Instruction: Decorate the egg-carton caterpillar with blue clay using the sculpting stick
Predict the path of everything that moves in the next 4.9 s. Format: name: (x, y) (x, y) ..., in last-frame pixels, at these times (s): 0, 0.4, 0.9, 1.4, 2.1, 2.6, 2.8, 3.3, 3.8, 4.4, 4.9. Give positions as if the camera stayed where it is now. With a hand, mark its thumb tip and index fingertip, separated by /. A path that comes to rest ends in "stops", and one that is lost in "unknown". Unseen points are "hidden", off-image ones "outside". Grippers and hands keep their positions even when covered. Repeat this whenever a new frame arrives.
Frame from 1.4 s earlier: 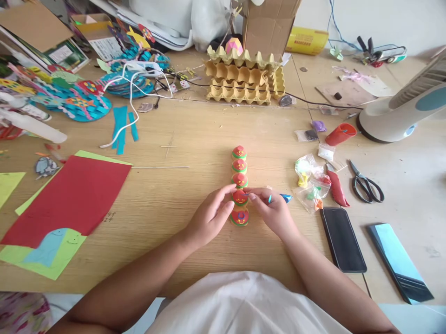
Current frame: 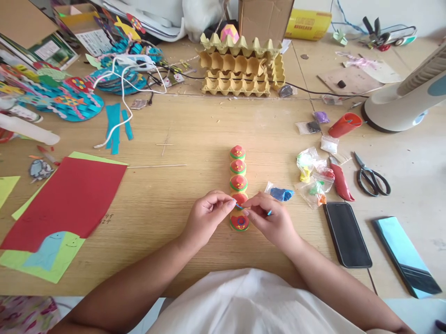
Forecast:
blue sculpting stick: (268, 213) (268, 207) (264, 206) (265, 205) (264, 208) (270, 203) (269, 203) (271, 202) (266, 202) (266, 204) (275, 212)
right hand: (243, 209)/(242, 210) (246, 202)/(245, 205) (245, 202)/(244, 203) (246, 200)/(245, 202) (244, 205)/(241, 203) (249, 198)/(247, 201) (248, 199)/(245, 201) (244, 202)/(247, 206) (245, 200)/(246, 203) (246, 200)/(246, 204) (248, 206)/(249, 212)

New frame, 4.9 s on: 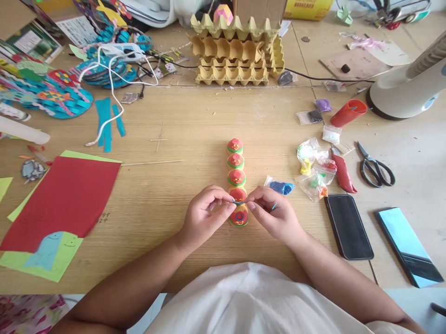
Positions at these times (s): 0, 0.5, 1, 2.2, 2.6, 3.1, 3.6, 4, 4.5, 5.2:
blue sculpting stick: (274, 207) (274, 214) (281, 213) (276, 216) stops
thin strip of blue clay: (240, 203) (240, 208) (244, 206) (242, 212) (242, 212) (242, 212) (240, 213) (241, 212) (243, 213) (239, 213)
left hand: (233, 203)/(232, 205) (235, 208)/(232, 212) (233, 207)/(236, 201) (242, 215)/(243, 210) (245, 218)/(243, 204) (241, 214)/(243, 212) (240, 213)/(242, 210) (247, 230)/(243, 206) (241, 214)/(245, 212) (241, 216)/(241, 205)
right hand: (246, 201)/(247, 207) (242, 213)/(238, 203) (248, 207)/(247, 210) (243, 211)/(243, 221) (244, 211)/(244, 220) (244, 211)/(243, 219) (241, 212)/(243, 219) (243, 210)/(245, 221) (248, 208)/(244, 224) (242, 213)/(241, 219)

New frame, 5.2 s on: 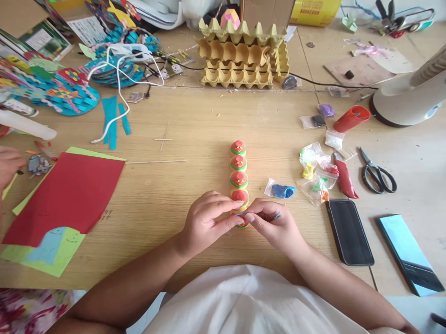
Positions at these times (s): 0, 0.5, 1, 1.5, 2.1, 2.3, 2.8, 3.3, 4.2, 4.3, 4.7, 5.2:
left hand: (243, 217)/(243, 207) (240, 214)/(242, 213) (243, 218)/(246, 211) (246, 221)/(249, 212) (240, 215)/(245, 212) (241, 216)/(244, 209) (241, 215)/(242, 214) (242, 216)/(242, 213) (238, 211)/(239, 213) stops
right hand: (244, 215)/(243, 221) (249, 212)/(242, 219) (244, 214)/(244, 222) (245, 213)/(247, 227) (243, 217)/(241, 220) (243, 214)/(243, 222) (243, 216)/(241, 225) (245, 213)/(243, 222) (257, 204)/(245, 219) (249, 210)/(244, 219) (250, 206)/(249, 213) (248, 209)/(245, 215)

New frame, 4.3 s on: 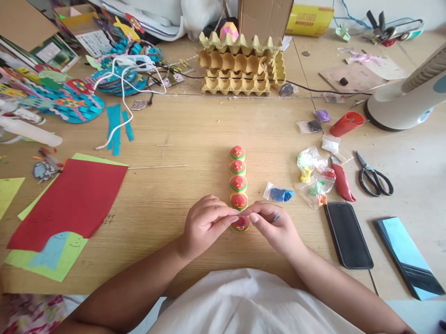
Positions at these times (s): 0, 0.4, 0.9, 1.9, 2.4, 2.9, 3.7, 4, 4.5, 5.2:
blue sculpting stick: (275, 218) (276, 217) (276, 219) (273, 214) (270, 208) (270, 206) (262, 212) (262, 212) (260, 209) (270, 208)
thin strip of blue clay: (242, 215) (242, 214) (241, 214) (240, 213) (240, 206) (241, 208) (242, 206) (241, 206) stops
left hand: (237, 215)/(239, 215) (236, 216)/(239, 210) (236, 214)/(240, 217) (235, 210)/(237, 211) (234, 203)/(236, 204) (237, 201)/(238, 204) (237, 200)/(238, 202) (237, 200)/(239, 201) (237, 200)/(240, 200) (230, 194)/(235, 197)
right hand: (247, 213)/(243, 222) (249, 209)/(248, 217) (247, 213)/(244, 218) (242, 214)/(244, 217) (244, 206)/(244, 209) (245, 203)/(245, 207) (249, 203)/(245, 206) (248, 204)/(245, 205) (247, 201)/(246, 204) (254, 200)/(248, 201)

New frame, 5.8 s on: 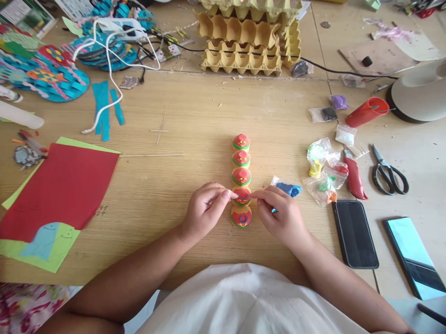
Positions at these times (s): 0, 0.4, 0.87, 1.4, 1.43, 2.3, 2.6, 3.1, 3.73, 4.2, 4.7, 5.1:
blue sculpting stick: (274, 211) (274, 210) (274, 210) (276, 209) (276, 209) (278, 207) (280, 206) (282, 205) (276, 194) (272, 195) stops
left hand: (229, 191)/(237, 198) (229, 190)/(238, 195) (230, 190)/(239, 195) (230, 190)/(239, 194) (230, 190)/(239, 194) (230, 191)/(239, 194) (231, 191)/(241, 192) (235, 198)/(244, 194) (234, 194)/(243, 189) stops
right hand: (260, 200)/(249, 198) (260, 200)/(248, 197) (258, 199)/(246, 196) (257, 199)/(245, 197) (257, 199)/(245, 197) (256, 199)/(243, 196) (258, 198)/(245, 195) (261, 192)/(249, 193) (262, 187)/(265, 193) (253, 193)/(258, 196) stops

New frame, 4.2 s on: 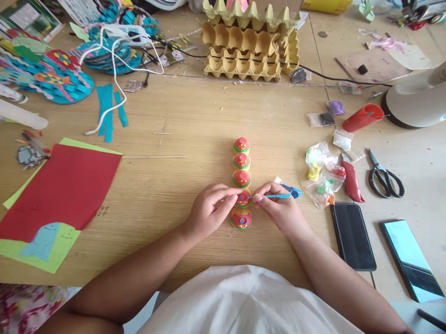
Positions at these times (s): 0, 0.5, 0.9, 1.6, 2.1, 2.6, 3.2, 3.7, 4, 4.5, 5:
blue sculpting stick: (272, 197) (271, 196) (271, 196) (272, 196) (272, 197) (267, 202) (269, 200) (321, 205) (306, 200) (291, 195) (288, 197)
plastic bag of blue clay: (290, 190) (290, 190) (290, 190) (290, 190) (290, 190) (290, 190) (290, 190) (290, 190) (290, 190) (288, 189) (275, 202)
left hand: (235, 196)/(244, 191) (236, 195)/(245, 192) (236, 196)/(245, 193) (235, 195)/(244, 192) (235, 196)/(244, 191) (235, 196)/(245, 191) (235, 195)/(244, 191) (230, 191)/(236, 189) (229, 192)/(234, 188) (228, 191)/(233, 188) (233, 197)/(236, 197)
right hand: (253, 195)/(258, 198) (252, 194)/(258, 198) (251, 194)/(257, 197) (254, 193)/(258, 197) (254, 195)/(259, 200) (248, 201)/(252, 204) (249, 199)/(254, 202) (308, 179)/(289, 186) (275, 188)/(284, 181) (281, 187)/(286, 183) (259, 202)/(269, 197)

